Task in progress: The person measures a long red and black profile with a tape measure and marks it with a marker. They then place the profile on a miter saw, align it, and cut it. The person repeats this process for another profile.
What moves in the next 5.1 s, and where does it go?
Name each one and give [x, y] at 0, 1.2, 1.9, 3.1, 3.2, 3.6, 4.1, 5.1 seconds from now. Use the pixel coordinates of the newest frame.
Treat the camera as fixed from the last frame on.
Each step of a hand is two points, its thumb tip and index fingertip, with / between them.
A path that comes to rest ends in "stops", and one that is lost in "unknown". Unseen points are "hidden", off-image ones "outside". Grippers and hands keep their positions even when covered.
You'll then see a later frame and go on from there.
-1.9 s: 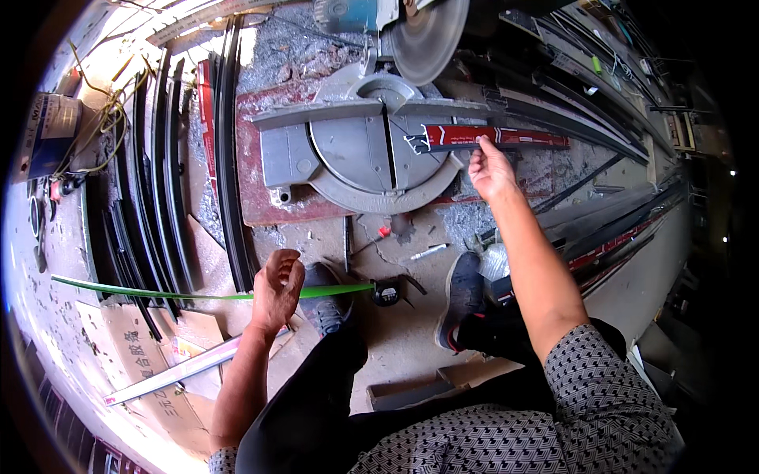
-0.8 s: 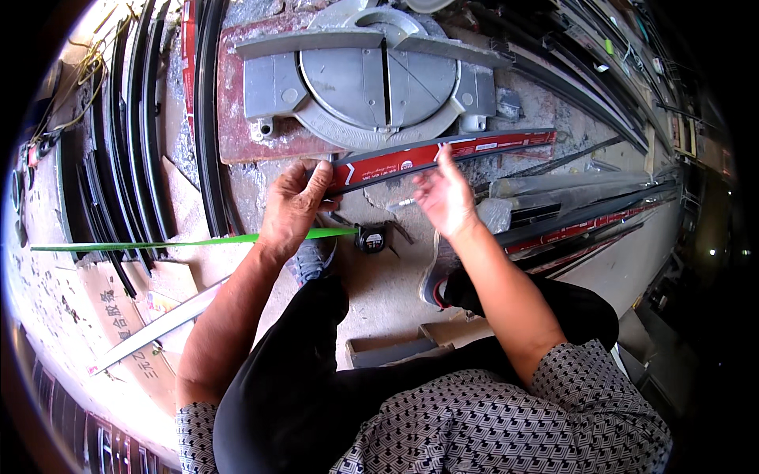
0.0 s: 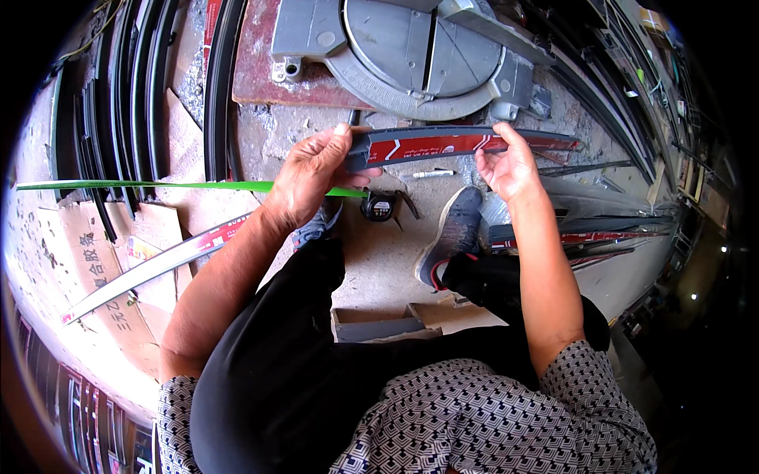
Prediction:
small dark profile offcut: [357, 152] [362, 155] [367, 160] [368, 162] [368, 163] [369, 165] [363, 166] hidden
left hand: [342, 127]/[369, 137] [349, 128]/[374, 148] [354, 131]/[378, 152] [358, 132]/[379, 153] [357, 132]/[379, 153] [358, 133]/[380, 150] [357, 133]/[379, 152] [383, 158]/[378, 164]
right hand: [495, 121]/[487, 135] [478, 158]/[466, 121] [482, 163]/[469, 127] [484, 163]/[466, 125] [485, 164]/[466, 126] [486, 167]/[465, 128] [481, 169]/[460, 132] [466, 167]/[450, 129]

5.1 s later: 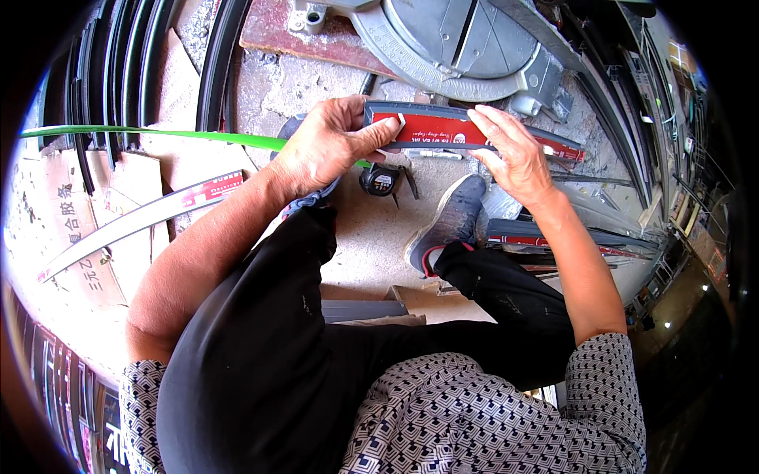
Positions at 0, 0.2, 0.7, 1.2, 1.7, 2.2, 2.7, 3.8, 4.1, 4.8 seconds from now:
long red and black profile: [477, 132] [476, 131] [474, 130] [478, 129] [499, 135] [638, 163] [682, 181] [567, 91] [441, 38] [382, 11]
left hand: [402, 127]/[392, 133] [400, 124]/[392, 131] [396, 122]/[389, 132] [370, 107]/[369, 123] [344, 111]/[347, 129] [356, 125]/[362, 120] [350, 135]/[356, 132] [369, 123]/[372, 116] [279, 16]/[312, 28] outside
right hand: [480, 153]/[472, 111] [479, 154]/[473, 112] [475, 154]/[471, 112] [530, 144]/[523, 156] [559, 132]/[543, 122] [685, 177]/[682, 170] [724, 199]/[723, 195] [657, 145]/[648, 136] [519, 47]/[503, 49] [402, 15]/[384, 25]

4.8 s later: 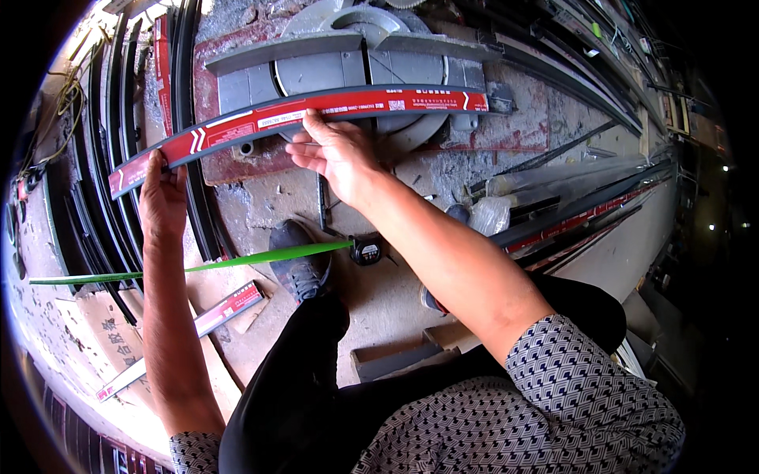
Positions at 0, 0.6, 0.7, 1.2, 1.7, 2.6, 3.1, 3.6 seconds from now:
long red and black profile: [294, 114] [288, 109] [288, 110] [271, 117] stops
black tape measure with green blade: [366, 250] [363, 250] [363, 250] [382, 247] [431, 221] [422, 211] [422, 209] [427, 205]
left hand: [154, 157]/[160, 152] [150, 154]/[158, 152] [153, 153]/[162, 150] [284, 236]/[271, 220] [255, 238]/[245, 235] [323, 230]/[311, 226] [332, 230]/[324, 221] [340, 225]/[321, 218]
right hand: [309, 110]/[304, 123] [367, 268]/[364, 234] [363, 266]/[361, 231] [378, 260]/[372, 224] [427, 229]/[421, 204] [417, 218]/[410, 199] [418, 216]/[412, 197] [424, 209]/[415, 190]

